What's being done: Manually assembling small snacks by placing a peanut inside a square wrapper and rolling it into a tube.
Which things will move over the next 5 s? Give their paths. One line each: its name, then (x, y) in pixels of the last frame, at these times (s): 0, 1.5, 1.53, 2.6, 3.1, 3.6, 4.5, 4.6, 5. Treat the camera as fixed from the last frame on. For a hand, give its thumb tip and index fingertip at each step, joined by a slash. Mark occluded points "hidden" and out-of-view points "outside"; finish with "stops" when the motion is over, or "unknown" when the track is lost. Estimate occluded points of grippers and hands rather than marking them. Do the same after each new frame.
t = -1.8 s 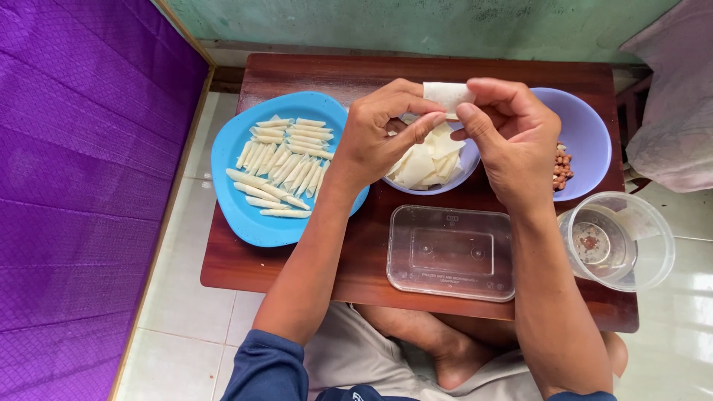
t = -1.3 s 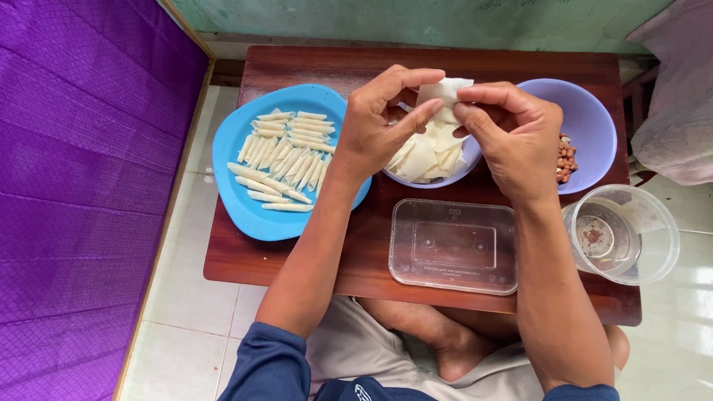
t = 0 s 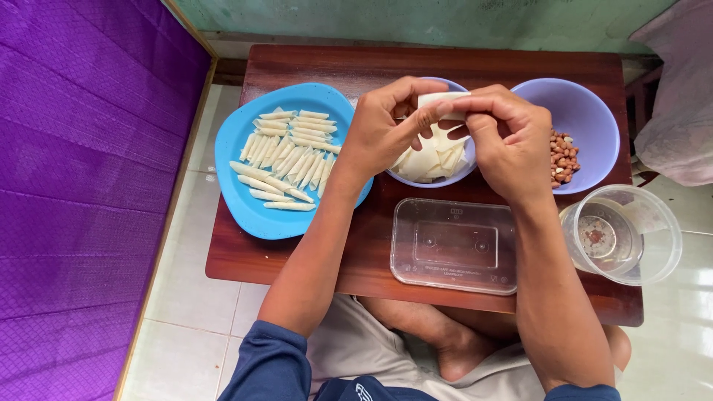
white square wrapper: (443, 105) (448, 121) (444, 135) (433, 158) (456, 122) (464, 143) (451, 258) (449, 251) (455, 246)
left hand: (447, 113)/(446, 94) (412, 90)/(414, 86) (412, 89)/(415, 86) (409, 91)/(410, 86) (432, 107)/(433, 106) (449, 133)/(447, 134) (447, 243)/(450, 235) (439, 242)/(444, 226) (446, 263)/(448, 232)
right hand: (468, 115)/(448, 111) (463, 115)/(472, 87) (468, 109)/(478, 82) (430, 179)/(426, 147) (454, 125)/(447, 118) (462, 155)/(474, 111) (461, 257)/(461, 252) (458, 251)/(458, 248) (465, 255)/(469, 234)

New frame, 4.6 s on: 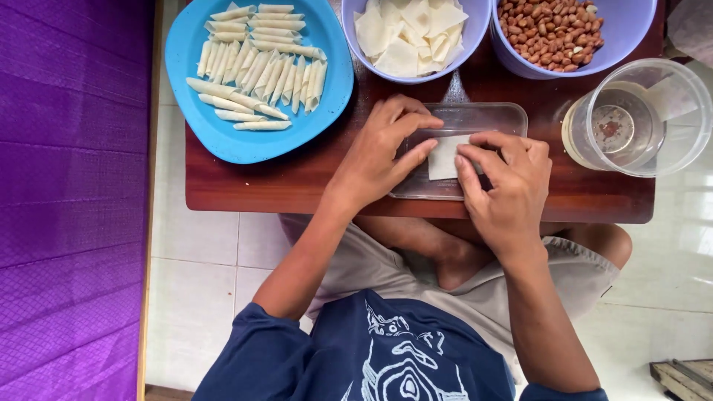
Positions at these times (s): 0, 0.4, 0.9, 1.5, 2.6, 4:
left hand: (434, 145)/(440, 124) (443, 168)/(445, 132) (441, 164)/(441, 130) (444, 157)/(444, 127) (425, 228)/(436, 206) (421, 143)/(440, 131)
right hand: (456, 153)/(457, 149) (463, 155)/(469, 130) (442, 192)/(461, 143) (443, 193)/(468, 146) (409, 236)/(423, 207) (466, 150)/(477, 110)

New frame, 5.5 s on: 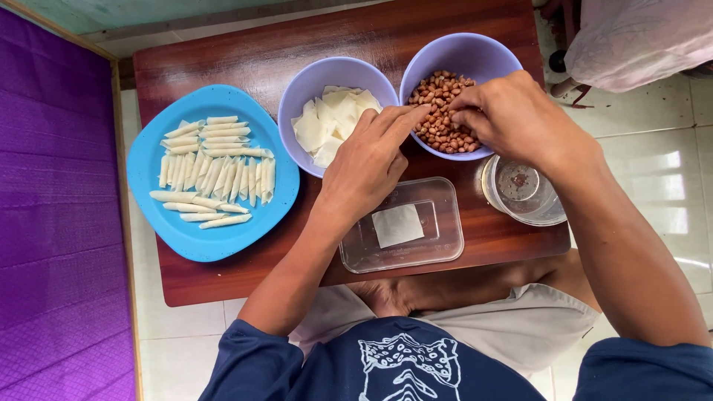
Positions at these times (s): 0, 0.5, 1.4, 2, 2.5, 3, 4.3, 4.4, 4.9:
white square wrapper: (397, 225) (397, 225) (397, 225) (397, 225) (397, 225) (397, 225) (398, 213) stops
reddish-brown peanut: hidden hidden (454, 152) (359, 193) (297, 219) hidden hidden hidden hidden
left hand: (389, 157)/(424, 107) (389, 156)/(425, 110) (407, 153)/(424, 128) (326, 248)/(331, 228) (262, 240)/(264, 224) (282, 242)/(286, 225) (388, 246)/(390, 239) stops
right hand: (465, 116)/(459, 105) (482, 112)/(459, 93) (467, 155)/(458, 145) (391, 228)/(385, 219) (318, 235)/(317, 225) (304, 218)/(313, 214) (402, 242)/(401, 240) (402, 245)/(400, 242) (400, 237)/(401, 236)

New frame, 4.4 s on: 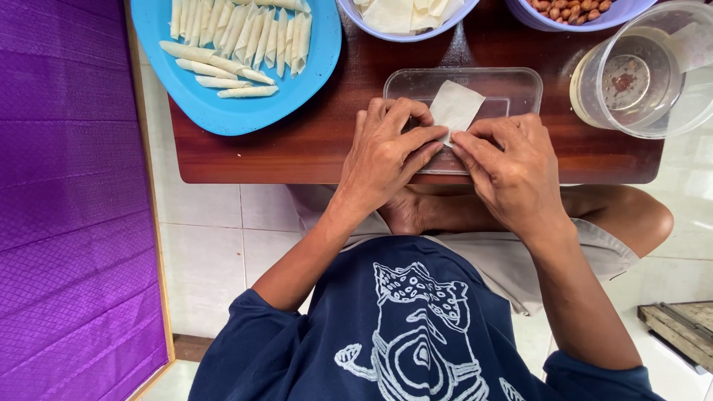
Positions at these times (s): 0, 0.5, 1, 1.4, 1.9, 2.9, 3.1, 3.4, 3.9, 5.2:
left hand: (440, 141)/(444, 133) (445, 142)/(447, 136) (449, 137)/(450, 133) (450, 134)/(449, 133) (442, 134)/(444, 124) (444, 128)/(438, 128) stops
right hand: (456, 143)/(455, 139) (456, 133)/(456, 134) (458, 131)/(457, 130) (456, 140)/(457, 138) (457, 126)/(460, 126) (450, 122)/(457, 122) (452, 128)/(455, 128) (453, 120)/(456, 120) stops

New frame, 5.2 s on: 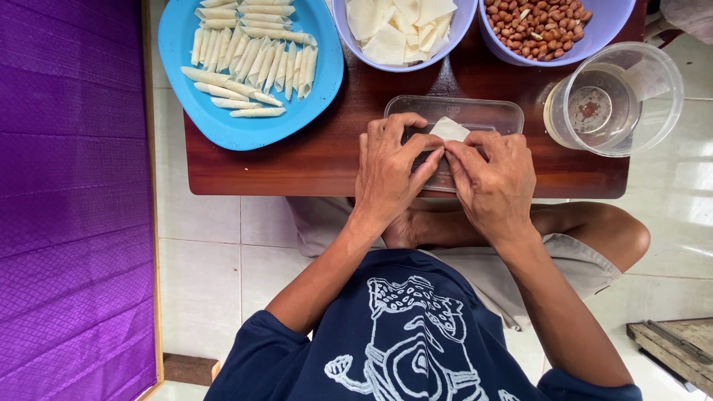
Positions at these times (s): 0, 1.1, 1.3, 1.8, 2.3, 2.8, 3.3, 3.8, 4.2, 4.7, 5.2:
white square wrapper: (448, 131) (449, 129) (449, 129) (445, 129) (440, 127) (437, 118) (464, 121) (464, 129) (463, 128) (455, 125) (462, 144)
left hand: (440, 150)/(437, 146) (437, 145)/(434, 141) (437, 143)/(434, 138) (435, 141)/(433, 133) (426, 135)/(426, 118) (398, 129)/(407, 108) (463, 146)/(458, 136) (463, 148)/(449, 137) (463, 147)/(459, 123) (456, 137)/(454, 124) (465, 156)/(454, 144)
right hand: (449, 148)/(450, 149) (446, 142)/(447, 140) (446, 142)/(445, 138) (447, 139)/(444, 132) (449, 135)/(443, 129) (444, 116)/(443, 116) (465, 131)/(459, 125) (466, 139)/(451, 142) (473, 139)/(449, 134) (455, 141)/(452, 118) (449, 160)/(449, 142)

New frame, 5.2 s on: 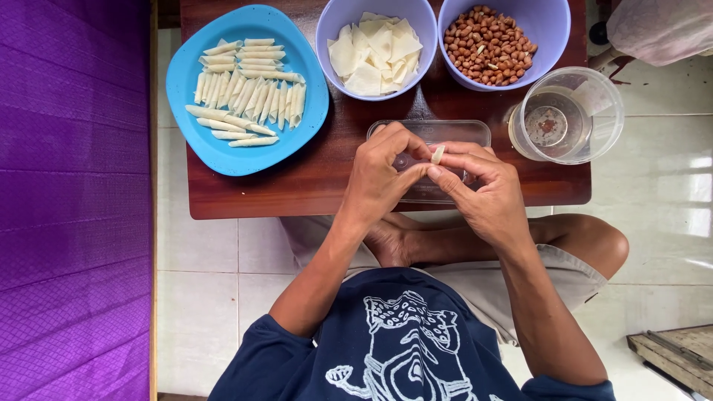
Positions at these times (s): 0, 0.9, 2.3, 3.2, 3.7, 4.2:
white square wrapper: (437, 157) (445, 163) (447, 136) (292, 158) (250, 123) (237, 126)
left hand: (441, 167)/(429, 157) (444, 156)/(449, 153) (420, 160)/(421, 146) (293, 159)/(294, 153) (201, 129)/(193, 116) (227, 131)/(226, 133)
right hand: (427, 172)/(426, 157) (440, 175)/(445, 171) (450, 140)/(437, 144) (306, 171)/(302, 169) (261, 129)/(265, 124) (254, 129)/(255, 124)

